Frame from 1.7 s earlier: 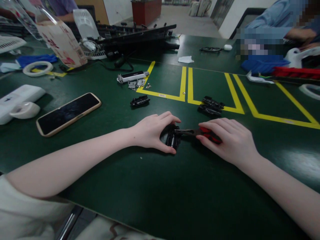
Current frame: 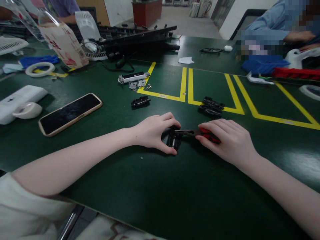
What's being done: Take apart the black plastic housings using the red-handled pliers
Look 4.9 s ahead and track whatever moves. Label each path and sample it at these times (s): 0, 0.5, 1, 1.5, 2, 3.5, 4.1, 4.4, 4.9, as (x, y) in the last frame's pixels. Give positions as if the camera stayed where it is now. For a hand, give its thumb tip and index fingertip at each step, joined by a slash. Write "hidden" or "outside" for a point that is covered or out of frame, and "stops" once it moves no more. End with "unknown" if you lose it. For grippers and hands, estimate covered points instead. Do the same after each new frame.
right hand: (197, 136)/(199, 128) (195, 136)/(196, 128) (198, 136)/(199, 129) (197, 136)/(198, 128) (208, 129)/(202, 124) (205, 130)/(201, 127) stops

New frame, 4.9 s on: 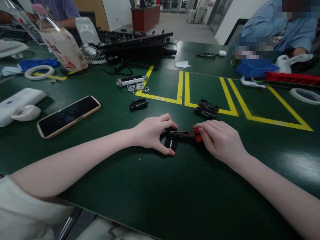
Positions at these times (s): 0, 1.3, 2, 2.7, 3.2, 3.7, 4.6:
red-handled pliers: (194, 135) (196, 135) (192, 136) (201, 136) (200, 141) (198, 143) (199, 144)
black plastic housing: (171, 140) (170, 140) (173, 142) (172, 142) (173, 146) stops
left hand: (173, 153)/(177, 129) (172, 153)/(177, 129) (174, 154)/(178, 129) (172, 164)/(177, 129) (171, 155)/(171, 136) (171, 159)/(165, 138) (173, 154)/(166, 141)
right hand: (199, 130)/(194, 129) (201, 131)/(196, 129) (198, 131)/(193, 130) (205, 127)/(197, 132) (205, 133)/(197, 135) (204, 136)/(195, 137) (203, 144)/(196, 138)

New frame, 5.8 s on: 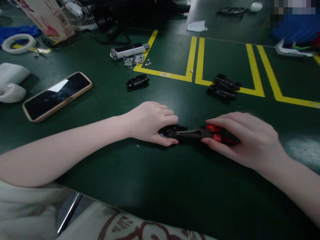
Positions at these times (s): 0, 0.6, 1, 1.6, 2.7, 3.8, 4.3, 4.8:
red-handled pliers: (206, 134) (206, 132) (203, 128) (207, 121) (215, 117) (219, 118) stops
black plastic housing: (173, 132) (174, 129) (175, 124) (180, 117) (188, 112) stops
left hand: (176, 141)/(168, 127) (177, 138)/(167, 125) (178, 133)/(178, 118) (186, 125)/(176, 115) (195, 120)/(181, 111) stops
right hand: (205, 138)/(206, 126) (204, 137)/(205, 124) (200, 132)/(203, 123) (201, 126)/(212, 121) (215, 122)/(225, 120) (218, 123)/(227, 121) stops

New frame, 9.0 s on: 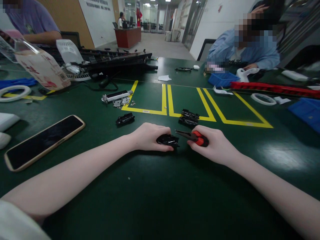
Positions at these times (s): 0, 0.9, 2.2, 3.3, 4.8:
red-handled pliers: (194, 138) (211, 127) (190, 156) (179, 158) (180, 158)
black plastic housing: (168, 141) (173, 129) stops
black plastic housing: (126, 119) (126, 119) (150, 158) stops
left hand: (172, 149)/(167, 139) (171, 133)/(174, 116) (154, 167)/(158, 156) (159, 168)/(158, 154) (158, 166)/(158, 152)
right hand: (188, 142)/(194, 141) (199, 128)/(203, 131) (186, 156)/(183, 147) (178, 162)/(180, 156) (178, 162)/(184, 159)

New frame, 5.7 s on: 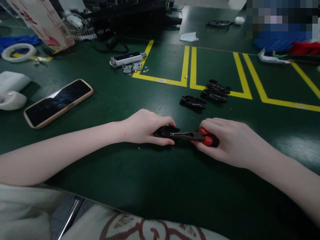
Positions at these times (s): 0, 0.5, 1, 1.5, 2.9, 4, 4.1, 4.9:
black plastic housing: (166, 133) (166, 132) (165, 132) (163, 133) (166, 135) (167, 134) (168, 134) (172, 137)
left hand: (171, 142)/(173, 128) (170, 141)/(173, 127) (169, 142)/(172, 128) (168, 143)/(171, 129) (172, 145)/(173, 130) (174, 146)/(174, 129) (174, 145)/(175, 129) (181, 149)/(177, 132)
right hand: (195, 141)/(205, 140) (191, 141)/(200, 138) (193, 141)/(202, 138) (195, 142)/(202, 138) (195, 143)/(203, 141) (195, 139)/(199, 132) (196, 139)/(200, 130) (198, 138)/(203, 132)

